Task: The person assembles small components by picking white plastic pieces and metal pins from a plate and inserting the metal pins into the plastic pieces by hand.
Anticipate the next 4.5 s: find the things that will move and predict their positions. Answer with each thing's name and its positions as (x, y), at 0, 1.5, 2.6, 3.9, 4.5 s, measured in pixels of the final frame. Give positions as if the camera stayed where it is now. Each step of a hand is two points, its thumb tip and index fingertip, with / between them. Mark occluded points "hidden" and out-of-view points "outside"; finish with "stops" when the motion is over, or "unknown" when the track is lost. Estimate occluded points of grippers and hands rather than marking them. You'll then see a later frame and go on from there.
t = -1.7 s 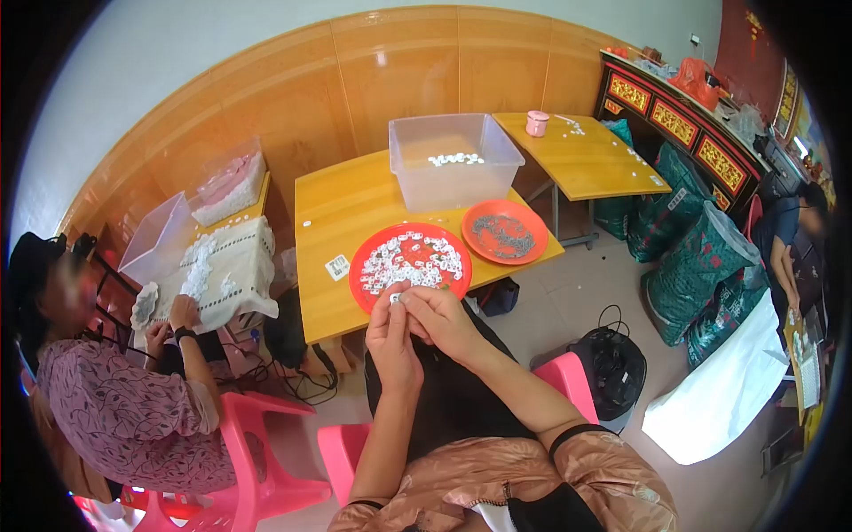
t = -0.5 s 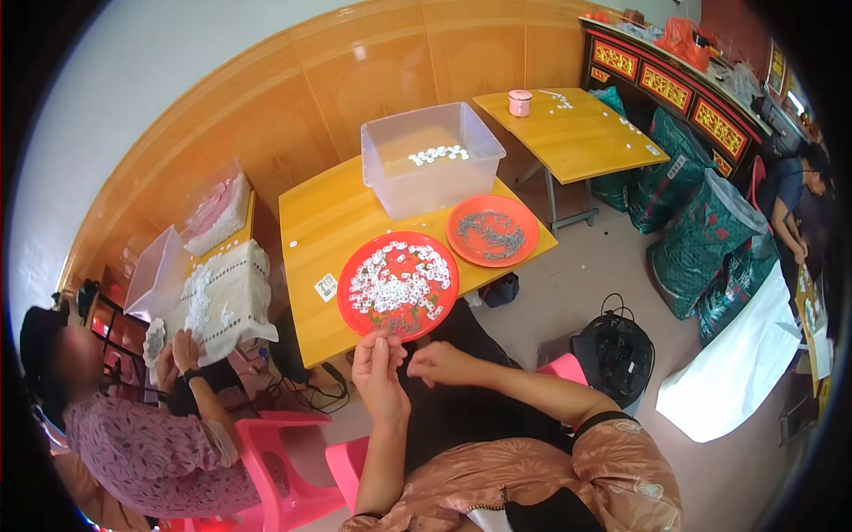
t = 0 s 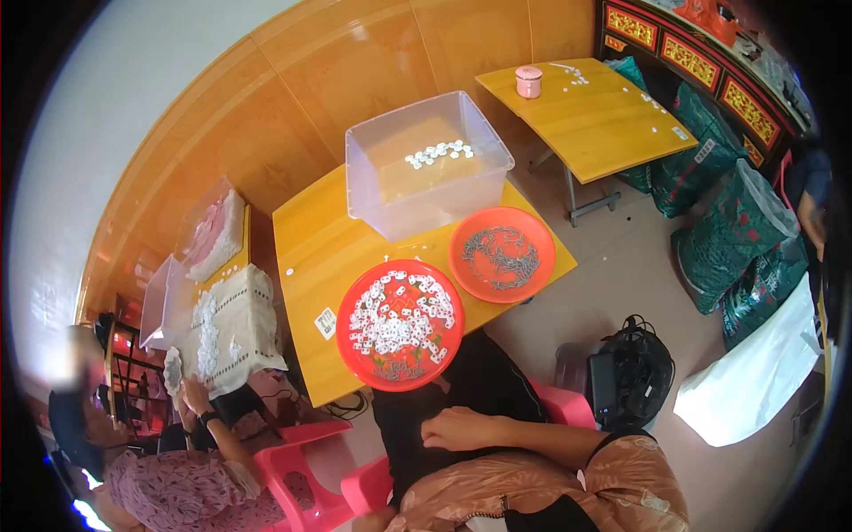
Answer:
left hand: (403, 492)/(400, 488) outside outside outside outside
right hand: (431, 445)/(433, 439) (445, 416)/(445, 415) (432, 371)/(433, 388) (425, 415)/(431, 421) (427, 415)/(432, 420)

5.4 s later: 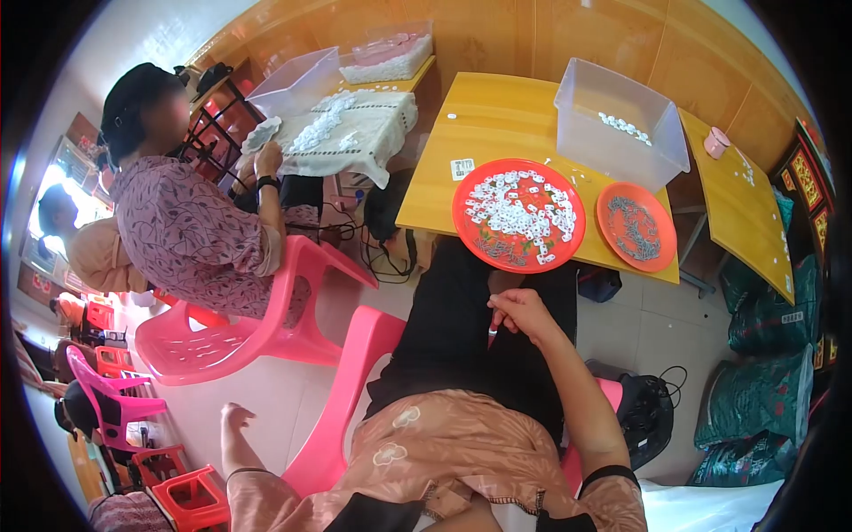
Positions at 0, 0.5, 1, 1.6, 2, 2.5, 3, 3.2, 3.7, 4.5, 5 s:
left hand: (255, 412)/(248, 415) (253, 439)/(251, 437) (128, 402)/(129, 388) (397, 449)/(363, 427) (398, 175)/(391, 173) (397, 179)/(397, 191) (507, 240)/(502, 232) (516, 252)/(516, 242) (529, 255)/(528, 248) (506, 263)/(506, 254) (507, 270)/(512, 254)
right hand: (496, 300)/(493, 309) (490, 302)/(488, 311) (491, 301)/(489, 310) (491, 299)/(488, 307) (480, 307)/(480, 317) (485, 302)/(484, 311) (485, 306)/(482, 316) (486, 304)/(483, 314) (487, 303)/(485, 312) (522, 274)/(522, 273) (518, 279)/(511, 274)

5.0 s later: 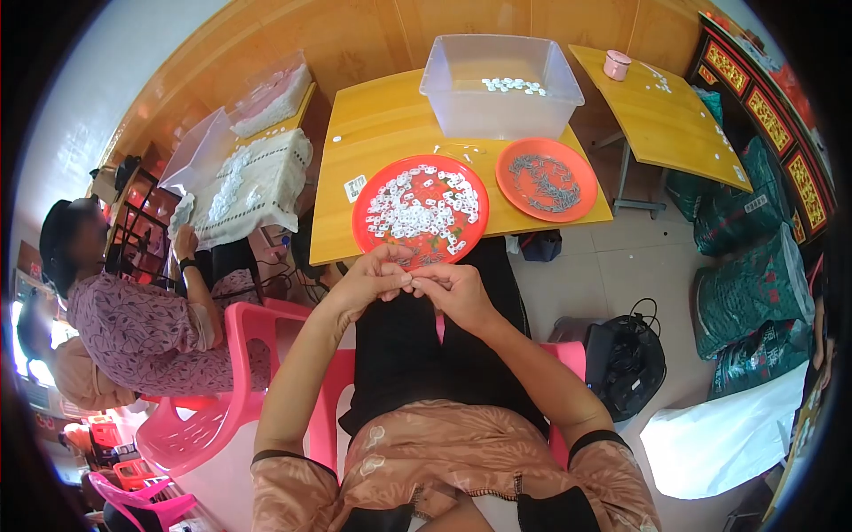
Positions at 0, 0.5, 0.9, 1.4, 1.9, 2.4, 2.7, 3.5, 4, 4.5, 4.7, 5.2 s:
small white plastic piece: hidden hidden hidden (387, 243) (371, 278) (367, 284) (363, 289) (364, 286) (374, 289) stops
small metal pin: (410, 279) (415, 277) (413, 281) (414, 269) (382, 277) (377, 288) (379, 290) (370, 290) (379, 291) stops
left hand: (411, 276)/(413, 258) (422, 202)/(421, 197) (430, 201)/(430, 192) (389, 240)/(392, 242) (370, 283)/(375, 279) (371, 286)/(371, 283) (361, 298)/(355, 290) (365, 288)/(360, 277) (371, 294)/(369, 277) stops
right hand: (422, 282)/(415, 278) (423, 280)/(420, 279) (421, 285)/(418, 283) (420, 276)/(417, 275) (394, 280)/(390, 267) (395, 296)/(387, 284) (395, 296)/(385, 286) (389, 294)/(381, 284) (394, 293)/(388, 288) stops

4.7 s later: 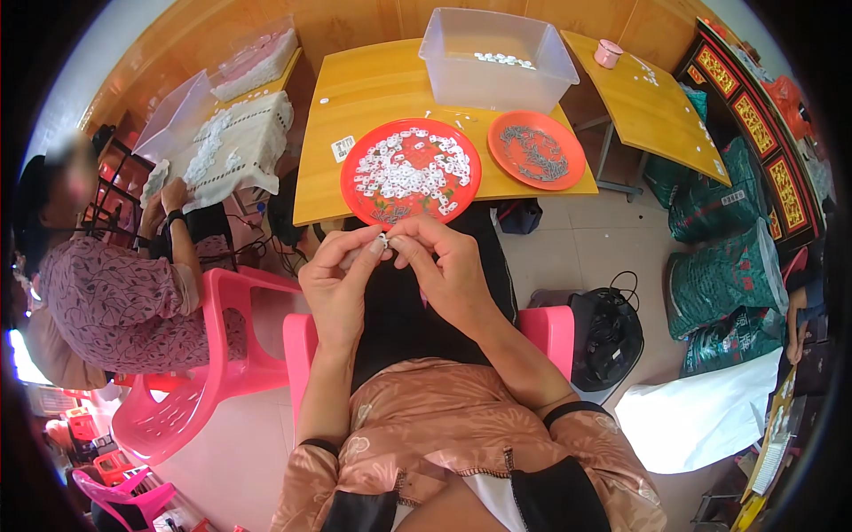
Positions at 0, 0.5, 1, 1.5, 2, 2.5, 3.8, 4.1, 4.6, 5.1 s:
small white plastic piece: (382, 239) (384, 237) (391, 236) (383, 242) (377, 238) (362, 234) (326, 227) (337, 229) (343, 229) (364, 236)
small metal pin: (387, 241) (388, 237) (395, 236) (386, 241) (382, 235) (367, 231) (330, 224) (341, 226) (346, 226) hidden
left hand: (380, 247)/(379, 229) (380, 243)/(380, 226) (386, 244)/(388, 228) (379, 249)/(379, 233) (375, 243)/(373, 228) (360, 238)/(359, 224) (319, 231)/(320, 218) (331, 232)/(332, 220) (338, 233)/(340, 221) (359, 239)/(361, 225)
right hand: (405, 238)/(397, 238) (405, 236)/(398, 238) (406, 239)/(399, 240) (403, 244)/(396, 244) (402, 231)/(396, 226) (458, 191)/(459, 188) (410, 156)/(397, 149) (421, 152)/(419, 149) (415, 158)/(421, 154) (385, 226)/(378, 217)

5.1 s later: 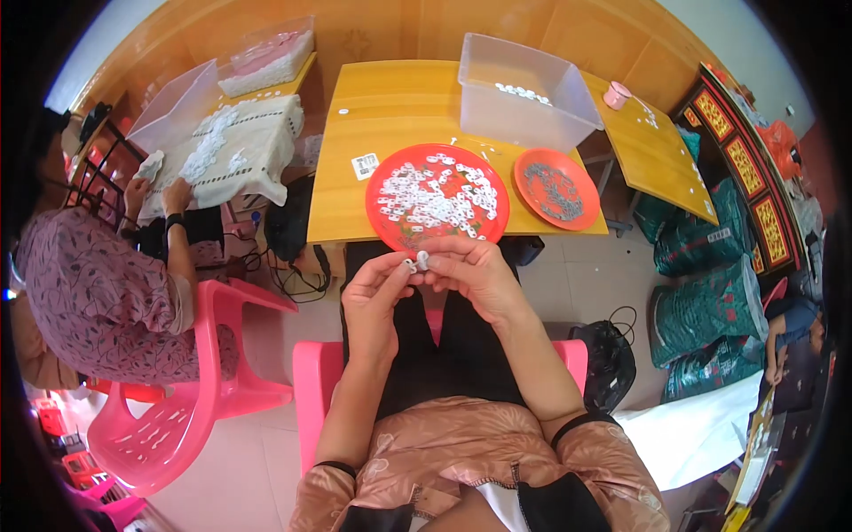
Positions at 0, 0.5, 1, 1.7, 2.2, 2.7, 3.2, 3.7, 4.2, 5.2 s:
small white plastic piece: (410, 266) (414, 267) (421, 268) (417, 281) (410, 277) (415, 273) (418, 284) (415, 280) hidden hidden
white plastic cover with holes: (423, 259) (430, 261) (429, 265) (423, 279) (416, 278) (420, 272) (422, 284) (420, 281) (418, 267) hidden
left hand: (406, 268)/(407, 254) (412, 269)/(410, 255) (421, 274)/(418, 262) (421, 287)/(438, 266) (414, 279)/(427, 259) (407, 273)/(423, 256) (413, 281)/(433, 265) (410, 276)/(431, 263) (416, 271)/(424, 251) (417, 263)/(422, 256)
right hand: (438, 258)/(426, 246) (445, 264)/(435, 252) (444, 270)/(438, 253) (442, 283)/(459, 269) (435, 279)/(427, 291) (432, 288)/(433, 281) (422, 299)/(438, 275) (416, 295)/(431, 275) (436, 269)/(427, 272) (502, 123)/(499, 131)

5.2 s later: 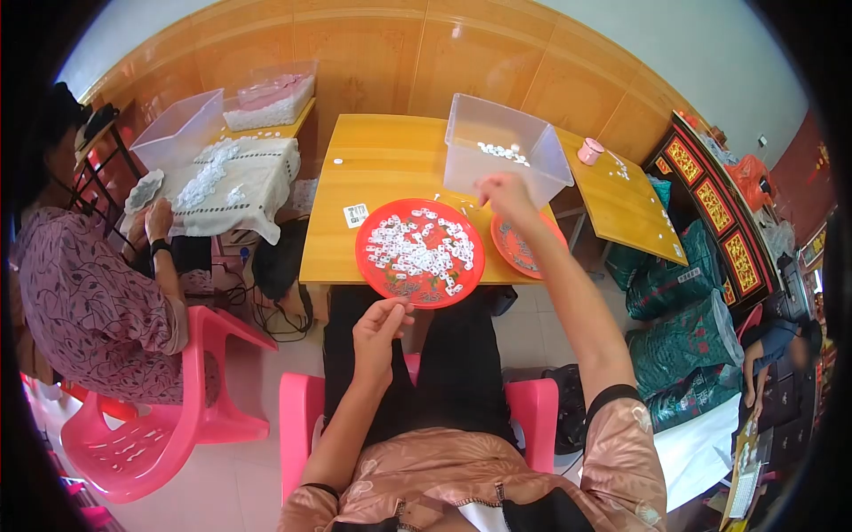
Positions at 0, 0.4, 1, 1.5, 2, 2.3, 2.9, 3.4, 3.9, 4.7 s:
small white plastic piece: hidden hidden (427, 228) (389, 300) (368, 292) (363, 289) (369, 293) (371, 294) (375, 296) (389, 300)
small metal pin: hidden hidden hidden hidden hidden hidden hidden hidden (406, 282) (397, 302)
left hand: (403, 307)/(407, 301) (387, 301)/(393, 297) (386, 302)/(392, 296) (383, 303)/(394, 299) (367, 298)/(368, 287) (363, 297)/(363, 288) (368, 298)/(368, 291) (370, 299)/(370, 292) (375, 300)/(375, 290) (388, 305)/(387, 292)
right hand: (482, 183)/(479, 191) (439, 222)/(435, 218) (434, 229)/(436, 230) (409, 303)/(401, 297) (424, 276)/(420, 273) (433, 266)/(431, 265) (415, 279)/(416, 278) (417, 281)/(418, 279) (414, 285)/(420, 281) (408, 305)/(404, 282)

